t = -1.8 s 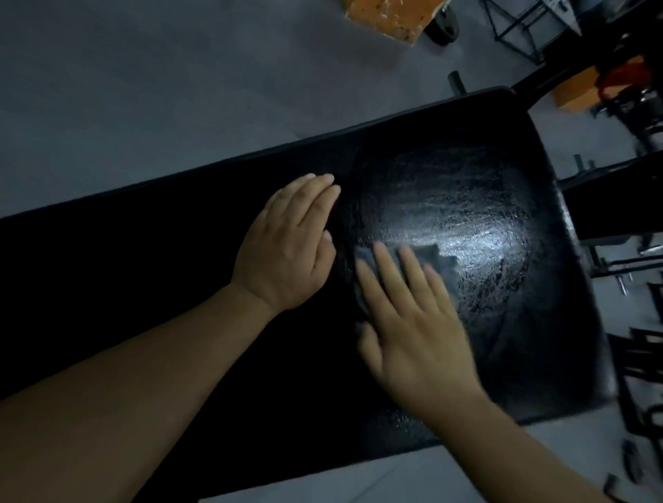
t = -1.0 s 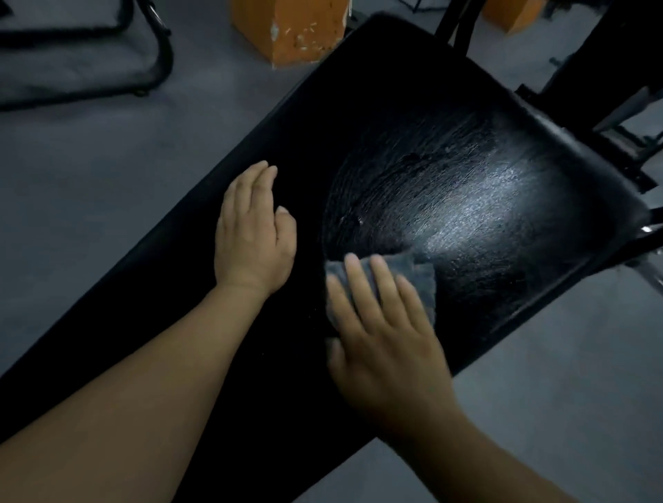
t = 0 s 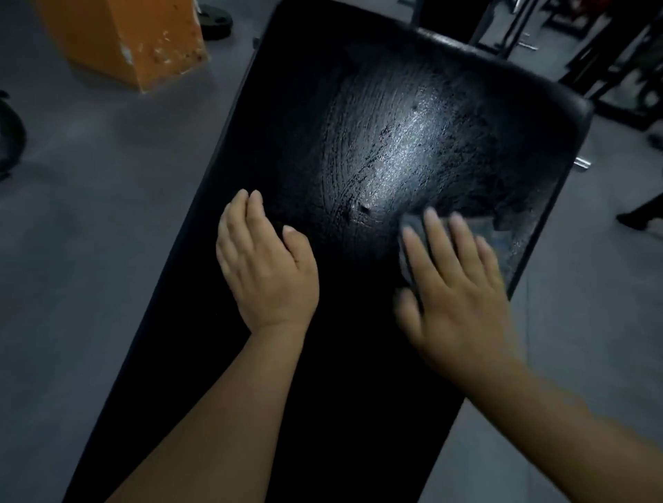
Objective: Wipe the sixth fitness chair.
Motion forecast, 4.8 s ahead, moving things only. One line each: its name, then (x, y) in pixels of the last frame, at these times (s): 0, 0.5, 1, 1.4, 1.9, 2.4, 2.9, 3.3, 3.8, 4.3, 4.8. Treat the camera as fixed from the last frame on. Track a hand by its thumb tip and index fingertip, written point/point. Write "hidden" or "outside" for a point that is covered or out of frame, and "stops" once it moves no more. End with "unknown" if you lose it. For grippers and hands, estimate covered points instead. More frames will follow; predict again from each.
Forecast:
small gray cleaning cloth: (454, 249) (418, 200) (338, 238) (308, 209) (313, 162) (278, 135) (263, 211) (283, 279) (406, 315) (449, 273) (367, 361)
left hand: (282, 229)/(252, 196) (283, 230)/(252, 197) (268, 241)/(248, 199) (244, 251)/(233, 209) (238, 262)/(223, 217) (221, 277)/(204, 238) (209, 289)/(198, 250) (208, 290)/(198, 251) (264, 304)/(258, 258) (267, 304)/(258, 259) (269, 314)/(259, 270)
right hand: (407, 285)/(416, 227) (354, 225)/(383, 172) (307, 283)/(301, 229) (274, 257)/(273, 201) (281, 207)/(276, 154) (246, 178)/(241, 124) (221, 258)/(229, 198) (256, 323)/(243, 271) (374, 363)/(356, 305) (396, 293)/(416, 235) (325, 401)/(327, 340)

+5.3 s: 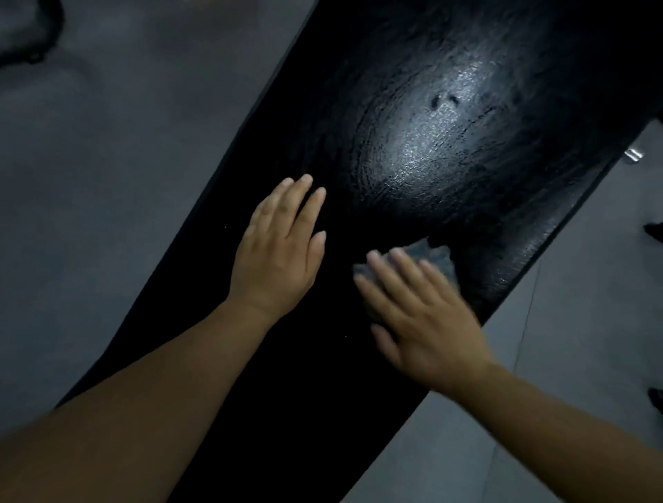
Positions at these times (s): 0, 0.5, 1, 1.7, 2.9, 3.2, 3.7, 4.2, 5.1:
small gray cleaning cloth: (406, 278) (425, 207) (350, 186) (323, 139) (309, 201) (373, 226) (386, 259) (340, 323) (333, 378)
left hand: (318, 228)/(312, 187) (303, 252)/(292, 213) (285, 269)/(275, 227) (251, 260)/(235, 217) (234, 291)/(217, 249) (246, 293)/(222, 250) (277, 327)/(249, 286) (286, 350)/(257, 311) (280, 392)/(253, 335)
right hand: (377, 318)/(367, 265) (381, 248)/(383, 191) (309, 213)/(323, 158) (289, 174)/(290, 118) (276, 240)/(273, 185) (345, 269)/(334, 217) (349, 293)/(348, 238) (326, 372)/(301, 325) (331, 412)/(295, 358)

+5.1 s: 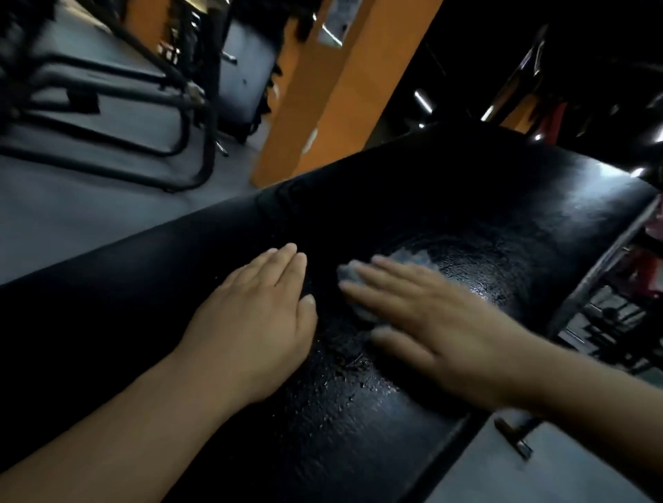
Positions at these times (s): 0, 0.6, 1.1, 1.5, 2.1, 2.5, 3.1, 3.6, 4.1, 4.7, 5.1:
small gray cleaning cloth: (387, 278) (332, 262) (329, 296) (296, 296) (311, 292) (384, 317) (406, 277) (305, 215) (247, 221) (267, 188) (272, 206)
left hand: (310, 286)/(303, 234) (279, 315)/(262, 258) (260, 327)/(252, 269) (225, 307)/(214, 258) (222, 313)/(222, 261) (286, 353)/(278, 283) (268, 333)/(258, 273) (211, 302)/(204, 254) (198, 293)/(191, 247) (186, 277)/(175, 239) (158, 282)/(151, 247)
right hand: (370, 328)/(340, 264) (300, 303)/(278, 249) (322, 348)/(276, 290) (295, 352)/(250, 298) (260, 353)/(253, 281) (330, 381)/(322, 305) (365, 312)/(354, 258) (253, 237)/(259, 198) (208, 257)/(199, 221) (230, 204)/(231, 188) (235, 232)/(227, 204)

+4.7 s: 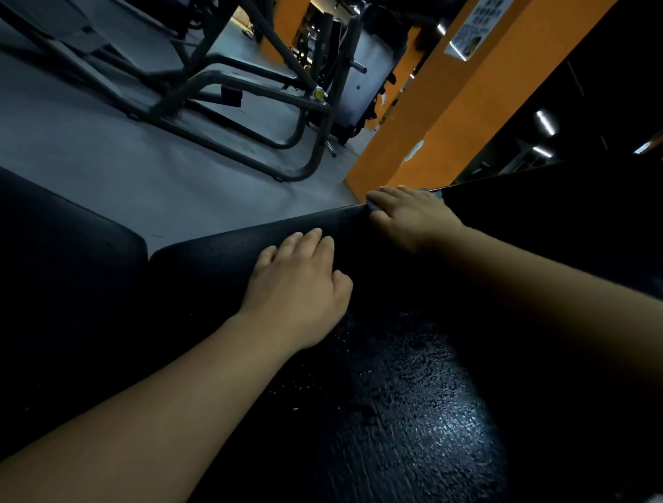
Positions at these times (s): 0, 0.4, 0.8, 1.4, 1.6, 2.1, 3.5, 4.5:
small gray cleaning cloth: (406, 199) (412, 217) (392, 256) (336, 333) (410, 383) (466, 406) (323, 263) (265, 255)
left hand: (338, 265)/(328, 230) (316, 264)/(308, 233) (307, 283)/(297, 255) (263, 395)/(256, 333) (270, 410)/(261, 342) (269, 430)/(261, 352) (240, 394)/(228, 339) (154, 376)/(180, 312)
right hand: (372, 208)/(370, 193) (376, 234)/(369, 207) (353, 289)/(341, 243) (283, 389)/(281, 310) (368, 459)/(346, 345) (385, 461)/(396, 364) (276, 288)/(275, 244) (227, 289)/(226, 252)

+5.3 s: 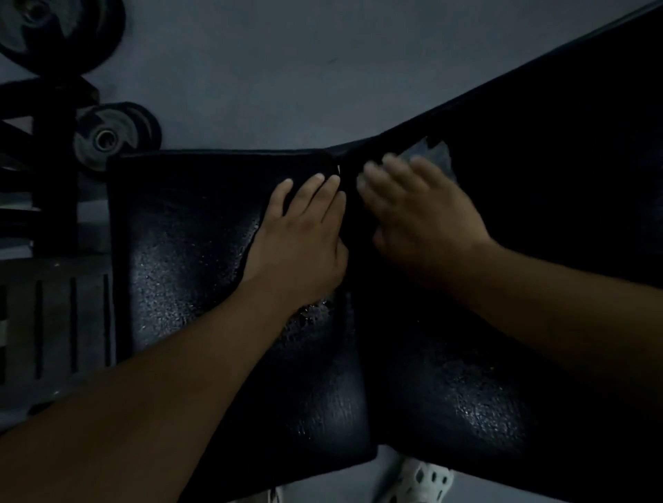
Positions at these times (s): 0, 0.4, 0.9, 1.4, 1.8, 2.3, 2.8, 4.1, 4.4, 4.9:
small gray cleaning cloth: (412, 171) (448, 252) (412, 299) (358, 393) (328, 404) (332, 340) (279, 368) (258, 311) (231, 278) (296, 213)
left hand: (337, 237)/(331, 190) (339, 233)/(331, 187) (325, 329)/(317, 274) (284, 382)/(282, 321) (265, 379)/(269, 319) (220, 343)/(238, 288) (202, 338)/(223, 286) (164, 291)/(179, 235) (168, 289)/(181, 234) (163, 260)/(167, 202)
right hand: (375, 220)/(365, 166) (407, 305)/(395, 242) (357, 327)/(373, 269) (314, 405)/(336, 349) (277, 431)/(293, 365) (293, 361)/(310, 305) (220, 395)/(251, 328) (230, 349)/(233, 283) (192, 324)/(199, 261) (256, 236)/(265, 181)

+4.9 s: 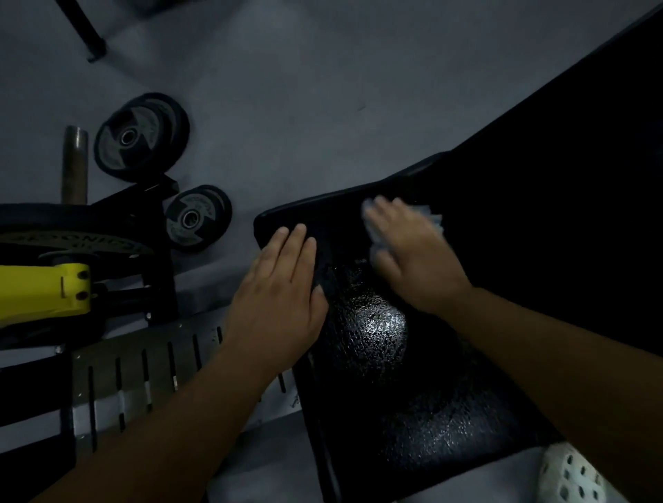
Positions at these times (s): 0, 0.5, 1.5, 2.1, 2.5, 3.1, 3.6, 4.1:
small gray cleaning cloth: (404, 226) (409, 206) (342, 304) (342, 386) (389, 412) (502, 434) hidden hidden
left hand: (317, 283)/(304, 240) (308, 291)/(290, 246) (270, 329)/(261, 280) (280, 363)/(280, 299) (296, 398)/(303, 326) (438, 449)/(446, 349) unknown
right hand: (377, 252)/(369, 208) (382, 202)/(400, 172) (332, 352)/(307, 301) (312, 442)/(305, 374) (352, 463)/(345, 396) (502, 450)/(485, 388) unknown

